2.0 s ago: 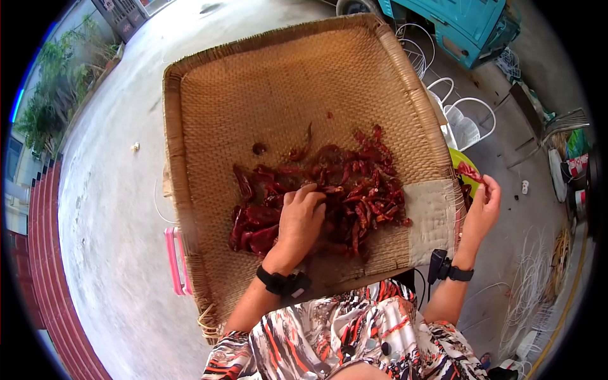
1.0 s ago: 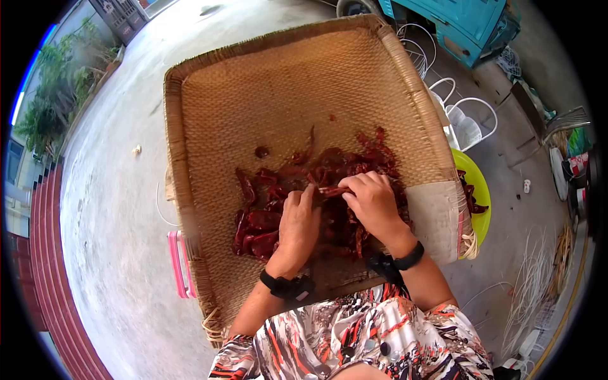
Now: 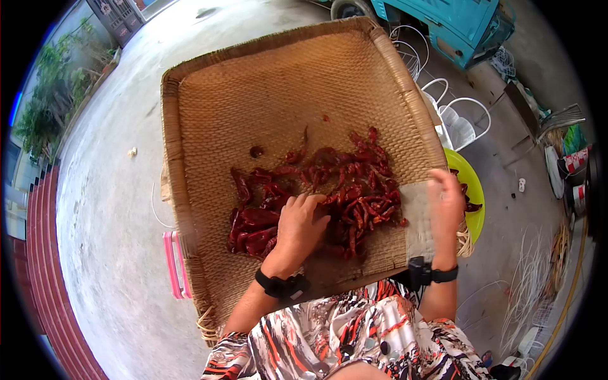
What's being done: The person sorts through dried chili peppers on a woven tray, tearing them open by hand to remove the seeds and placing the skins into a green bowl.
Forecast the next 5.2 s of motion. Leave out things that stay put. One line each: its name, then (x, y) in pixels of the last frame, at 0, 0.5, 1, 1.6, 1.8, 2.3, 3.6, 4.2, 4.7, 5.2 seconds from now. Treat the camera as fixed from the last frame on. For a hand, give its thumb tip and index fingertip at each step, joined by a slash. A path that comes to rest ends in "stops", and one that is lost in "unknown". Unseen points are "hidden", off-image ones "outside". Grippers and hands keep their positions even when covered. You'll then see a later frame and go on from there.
dried red chili pepper: hidden (330, 197) (364, 196) hidden hidden hidden hidden hidden hidden hidden
dried red chili pepper: hidden hidden (325, 197) (328, 198) (332, 206) (430, 173) hidden hidden hidden hidden
left hand: (325, 218)/(322, 195) (335, 211)/(327, 187) (325, 201)/(327, 193) (328, 203)/(329, 186) (330, 204)/(330, 185) (285, 197)/(290, 176) (274, 198)/(267, 183) (276, 220)/(271, 199) (323, 215)/(320, 194) (317, 195)/(324, 194)
right hand: (432, 182)/(434, 172) (343, 204)/(341, 191) (378, 186)/(378, 179) (391, 195)/(395, 174) (338, 217)/(334, 195) (439, 171)/(437, 162) (437, 170)/(436, 161) (418, 185)/(423, 170) (327, 205)/(326, 186) (350, 183)/(345, 177)

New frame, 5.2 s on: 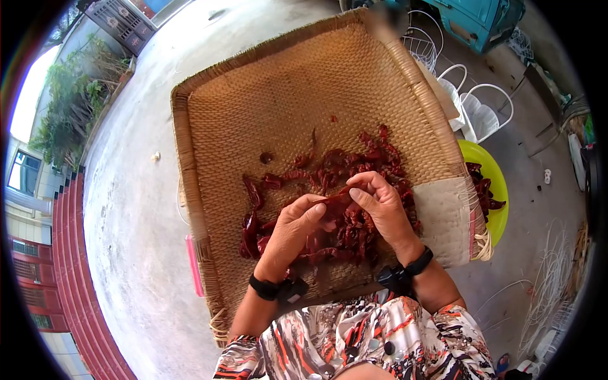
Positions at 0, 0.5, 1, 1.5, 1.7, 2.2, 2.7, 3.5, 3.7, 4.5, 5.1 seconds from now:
pile of dried red chili peppers: (337, 185) (337, 185) (337, 185) (337, 185) (337, 185) (337, 185) (339, 202) (321, 221) (320, 226) (327, 227) (327, 227)
dried red chili pepper: (337, 200) (340, 202) (341, 206) (338, 222) (341, 225) (485, 153) hidden hidden hidden hidden hidden
dried red chili pepper: hidden hidden hidden hidden hidden hidden hidden hidden hidden (257, 204) (285, 228)
left hand: (319, 204)/(328, 201) (315, 205)/(327, 203) (325, 214)/(332, 210) (326, 220)/(332, 216) (324, 221)/(330, 218) (327, 218)/(333, 203) (252, 189)/(232, 176) (286, 205)/(271, 186) (298, 215)/(286, 188) (255, 216)/(247, 209) (260, 198)/(286, 211)
right hand: (352, 190)/(349, 183) (362, 186)/(361, 177) (358, 187)/(356, 178) (341, 202)/(338, 196) (339, 206)/(337, 197) (498, 160)/(504, 151) (373, 152)/(379, 128) (281, 183)/(268, 160) (273, 183)/(265, 162) (323, 233)/(313, 212) (305, 227)/(301, 224)

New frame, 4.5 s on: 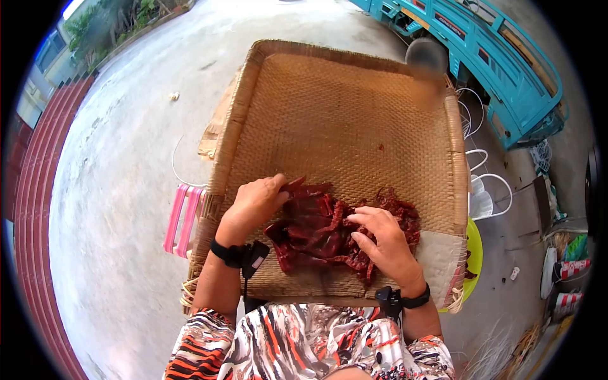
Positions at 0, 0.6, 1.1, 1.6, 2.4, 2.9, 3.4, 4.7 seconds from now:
dried red chili pepper: (293, 186) (326, 219) (422, 206) hidden hidden hidden hidden hidden
dried red chili pepper: hidden hidden hidden (309, 192) (347, 220) (469, 215) hidden hidden
dried red chili pepper: hidden hidden hidden hidden hidden hidden (301, 211) (402, 204)
left hand: (286, 197)/(279, 187) (322, 183)/(334, 204) (303, 190)/(300, 179) (301, 202)/(298, 188) (336, 218)/(334, 210) (300, 196)/(299, 185) (290, 218)/(288, 207) (311, 199)/(308, 190)
right hand: (355, 237)/(355, 215) (342, 225)/(335, 222) (437, 229)/(430, 222) (470, 244)/(466, 235) (369, 223)/(362, 219) (461, 233)/(458, 227) (469, 238)/(465, 228) (408, 225)/(400, 222)

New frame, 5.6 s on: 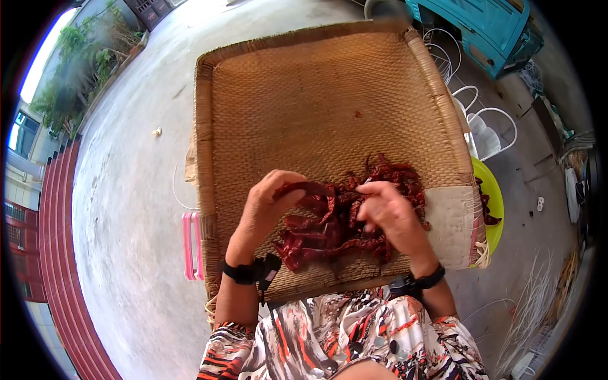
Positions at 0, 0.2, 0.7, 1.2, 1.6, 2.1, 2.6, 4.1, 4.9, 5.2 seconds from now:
dried red chili pepper: (304, 189) (324, 195) (333, 197) (498, 190) hidden hidden hidden hidden hidden hidden
dried red chili pepper: hidden hidden hidden (307, 202) (324, 203) (351, 193) (340, 197) hidden hidden hidden
dried red chili pepper: hidden hidden hidden hidden hidden hidden hidden (334, 204) (411, 180) (496, 180)
left hand: (299, 190)/(303, 180) (310, 201)/(319, 184) (312, 193)/(313, 188) (308, 209)/(303, 202) (325, 212)/(322, 204) (328, 201)/(327, 199) (324, 200)/(322, 202) (330, 212)/(330, 208) (319, 211)/(322, 198) (321, 207)/(332, 185)
right hand: (370, 205)/(361, 191) (344, 208)/(340, 195) (356, 205)/(348, 202) (492, 188)/(484, 175) (335, 224)/(335, 197) (357, 195)/(356, 186) (363, 191)/(360, 189) (341, 210)/(343, 198) (430, 185)/(424, 183) (495, 190)/(491, 182)

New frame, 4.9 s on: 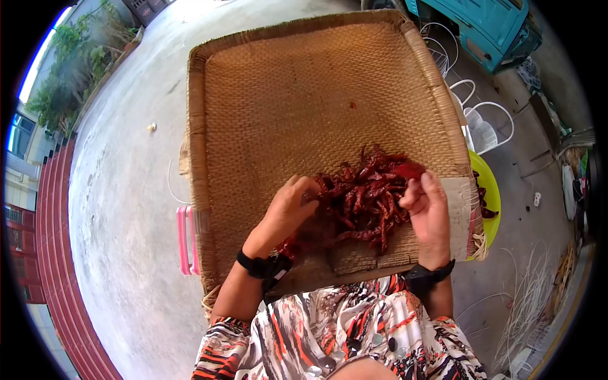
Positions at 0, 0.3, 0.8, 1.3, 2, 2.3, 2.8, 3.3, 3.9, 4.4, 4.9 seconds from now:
dried red chili pepper: (408, 171) (494, 172) hidden hidden hidden hidden hidden hidden hidden hidden hidden
dried red chili pepper: hidden hidden hidden hidden hidden (310, 196) (322, 198) (476, 157) hidden hidden hidden
dried red chili pepper: hidden hidden hidden hidden hidden hidden hidden hidden (325, 190) (450, 148) hidden
left hand: (314, 203)/(317, 189) (316, 199)/(327, 176) (314, 197)/(313, 186) (316, 192)/(318, 183) (287, 201)/(285, 193) (297, 197)/(294, 191) (310, 197)/(308, 193) (297, 206)/(298, 198) (305, 190)/(305, 187) (291, 195)/(284, 184) (304, 186)/(300, 181)
right hand: (427, 176)/(421, 174) (492, 183)/(488, 174) (386, 186)/(381, 176) (341, 204)/(342, 194) (462, 172)/(468, 162) (363, 198)/(363, 186) (332, 203)/(332, 194) (476, 169)/(479, 163) (341, 196)/(344, 182) (460, 164)/(459, 159) (415, 179)/(418, 165)

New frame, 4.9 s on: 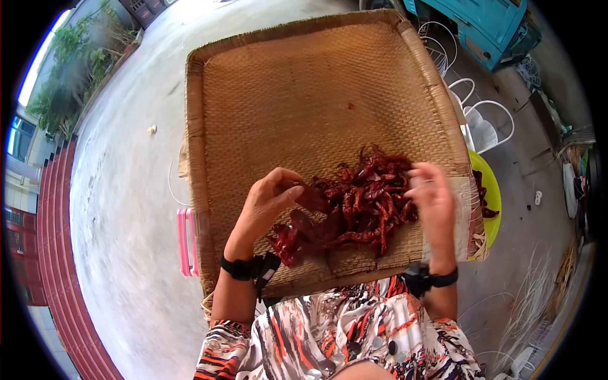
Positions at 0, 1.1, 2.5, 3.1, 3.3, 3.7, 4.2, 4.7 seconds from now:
dried red chili pepper: (310, 197) (473, 164) hidden hidden hidden hidden hidden hidden
dried red chili pepper: hidden hidden (343, 209) (494, 193) hidden hidden hidden hidden
dried red chili pepper: hidden hidden hidden (302, 209) (303, 207) (325, 198) (365, 182) hidden
left hand: (302, 188)/(298, 183) (321, 215)/(319, 204) (334, 222)/(337, 205) (289, 219)/(296, 199) (289, 213)/(294, 199) (306, 201)/(311, 200) (314, 201)/(315, 196) (309, 224)/(310, 212)
right hand: (414, 180)/(417, 166) (471, 180)/(467, 170) (364, 203)/(360, 199) (498, 192)/(494, 181) (459, 180)/(453, 174) (347, 211)/(347, 191) (381, 194)/(374, 190) (499, 191)/(496, 180)

